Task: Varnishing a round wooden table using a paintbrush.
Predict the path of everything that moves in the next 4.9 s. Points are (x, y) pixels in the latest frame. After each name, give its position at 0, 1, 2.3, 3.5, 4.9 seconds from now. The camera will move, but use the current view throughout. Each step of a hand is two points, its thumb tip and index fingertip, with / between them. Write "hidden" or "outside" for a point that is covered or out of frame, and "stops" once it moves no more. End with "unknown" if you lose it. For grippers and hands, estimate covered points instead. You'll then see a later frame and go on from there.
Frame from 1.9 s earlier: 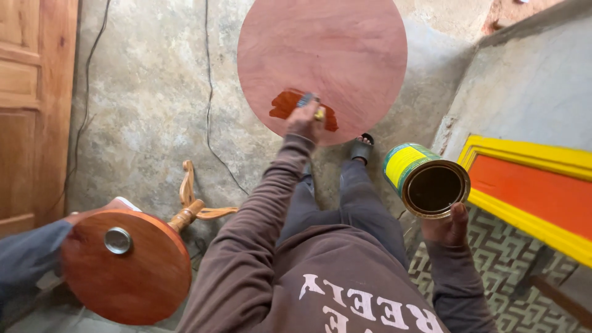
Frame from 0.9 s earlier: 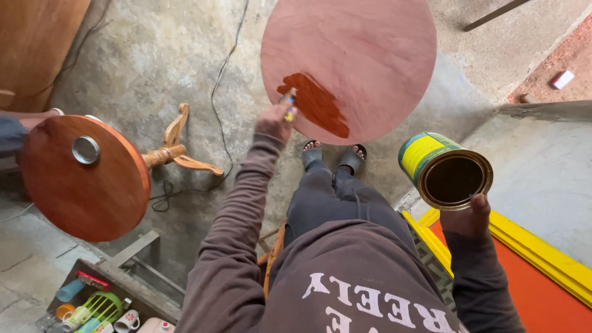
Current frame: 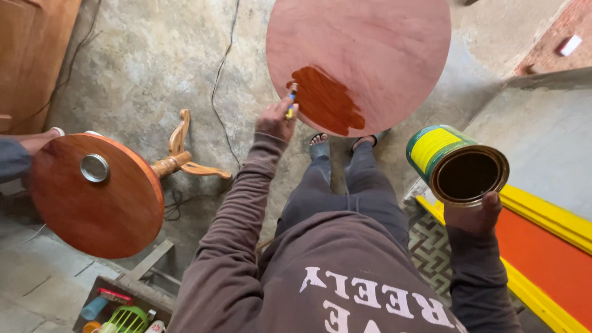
paintbrush with blue and yellow handle: (292, 98) (282, 95) (346, 137) (306, 150) (325, 137)
green and yellow varnish can: (457, 166) (457, 169) (459, 168) (442, 158) (439, 153)
left hand: (295, 108)/(292, 99) (285, 104)/(280, 95) (355, 148)/(352, 140) (304, 153)/(301, 150) (338, 145)/(331, 138)
right hand: (492, 195)/(476, 157) (493, 196)/(479, 159) (495, 195)/(481, 158) (483, 175)/(461, 142) (480, 170)/(458, 136)

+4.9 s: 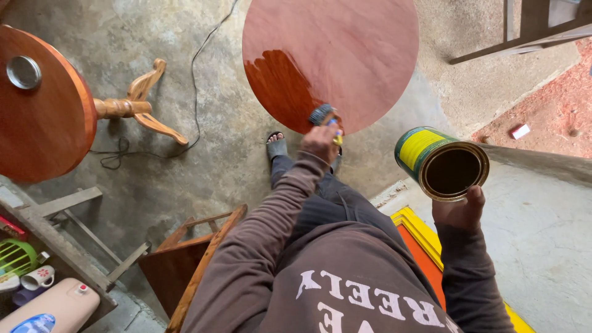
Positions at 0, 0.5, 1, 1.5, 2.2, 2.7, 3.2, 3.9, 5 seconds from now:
paintbrush with blue and yellow handle: (329, 122) (322, 117) (329, 115) (306, 107) (316, 129) (309, 134) (320, 146) (308, 139) (339, 119)
green and yellow varnish can: (442, 164) (445, 163) (446, 161) (446, 159) (449, 149) (440, 148) (437, 154) (445, 160) (450, 164)
left hand: (340, 134)/(335, 125) (322, 116)/(317, 114) (339, 128)/(337, 121) (307, 111)/(302, 106) (321, 136)/(315, 122) (309, 136)/(305, 133) (332, 152)/(327, 141) (312, 142)/(307, 142) (339, 114)/(335, 114)
right hand: (476, 187)/(461, 154) (480, 186)/(465, 153) (481, 185)/(466, 152) (479, 179)/(468, 150) (484, 166)/(469, 143) (477, 171)/(461, 140) (472, 173)/(457, 147) (478, 182)/(463, 153) (482, 184)/(466, 156)

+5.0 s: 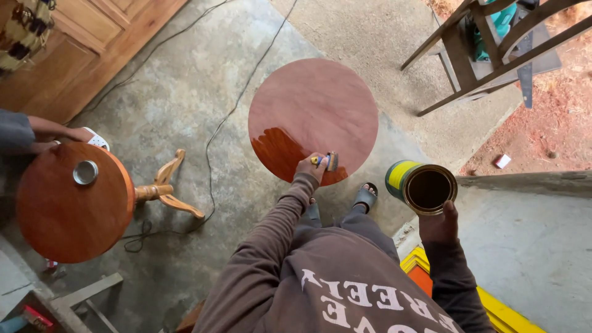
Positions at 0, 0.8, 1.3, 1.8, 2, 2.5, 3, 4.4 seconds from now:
paintbrush with blue and yellow handle: (326, 161) (318, 169) (265, 134) (300, 182) (311, 163) (312, 121) (316, 159) (299, 97)
green and yellow varnish can: (422, 187) (419, 183) (414, 184) (408, 190) (412, 194) (422, 207) (423, 212) (411, 208)
left hand: (325, 157)/(322, 157) (320, 171)/(318, 169) (268, 140)/(264, 136) (302, 186)/(300, 181) (312, 162)/(309, 160) (315, 118)/(309, 115) (315, 160)/(314, 156) (303, 100)/(300, 96)
right hand: (449, 201)/(434, 178) (447, 197)/(432, 174) (443, 196)/(427, 173) (437, 203)/(422, 182) (440, 208)/(426, 185) (446, 228)/(436, 204) (444, 233)/(437, 210) (433, 230)/(425, 206)

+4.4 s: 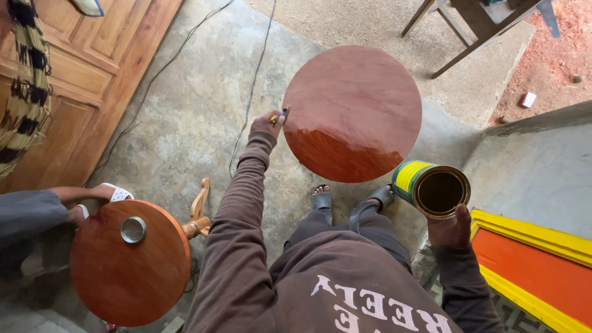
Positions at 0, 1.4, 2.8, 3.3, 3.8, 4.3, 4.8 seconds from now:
paintbrush with blue and yellow handle: (280, 116) (304, 159) (280, 116) (295, 159) (275, 109) (296, 145) (294, 101)
left hand: (285, 117)/(281, 114) (307, 158)/(304, 156) (282, 115)/(279, 112) (296, 159)/(293, 156) (280, 108)/(276, 107) (299, 145)/(296, 145) (297, 101)/(293, 99)

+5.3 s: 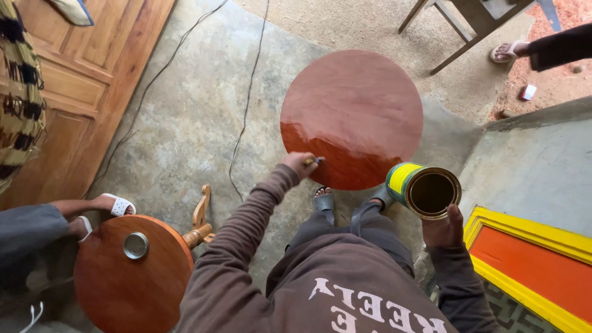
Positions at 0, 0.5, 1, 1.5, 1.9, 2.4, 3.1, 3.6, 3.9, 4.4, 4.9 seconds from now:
paintbrush with blue and yellow handle: (315, 161) (291, 124) (316, 175) (300, 138) (310, 151) (296, 122) (308, 139) (295, 111) (310, 146) (305, 168) (309, 195)
green and yellow varnish can: (424, 191) (418, 184) (407, 182) (405, 184) (411, 183) (415, 187) (417, 189) (426, 186) (423, 181) (414, 185) (405, 184)
left hand: (318, 167)/(315, 163) (292, 127)/(292, 117) (318, 178)/(317, 171) (301, 139)/(300, 135) (316, 155)/(315, 150) (300, 123)/(298, 122) (313, 141)/(309, 140) (297, 112)/(295, 111) (318, 152)/(316, 141) (308, 166)/(305, 165) (318, 202)/(315, 198)
right hand: (454, 205)/(439, 182) (449, 196)/(432, 174) (437, 191)/(420, 170) (436, 193)/(419, 172) (442, 192)/(425, 171) (446, 197)/(429, 176) (449, 201)/(432, 179) (457, 198)/(441, 177) (455, 195)/(438, 172) (447, 194)/(427, 170) (438, 191)/(416, 170)

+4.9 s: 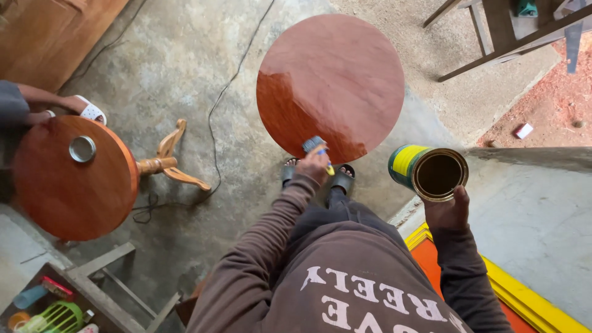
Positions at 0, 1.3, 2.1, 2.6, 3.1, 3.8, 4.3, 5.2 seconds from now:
paintbrush with blue and yellow handle: (320, 154) (347, 146) (353, 158) (374, 179) (394, 170) (396, 172) stops
green and yellow varnish can: (428, 172) (428, 168) (422, 165) (389, 167) (388, 168) stops
left hand: (326, 163)/(324, 159) (348, 146)/(346, 143) (357, 163)/(354, 159) (377, 188)/(373, 176) (402, 178)/(394, 167) (405, 176)/(395, 168) (406, 176)/(395, 169) (407, 179)/(400, 171)
right hand: (461, 187)/(444, 163) (460, 183)/(441, 159) (453, 176)/(437, 154) (414, 180)/(413, 149) (411, 179)/(409, 151) stops

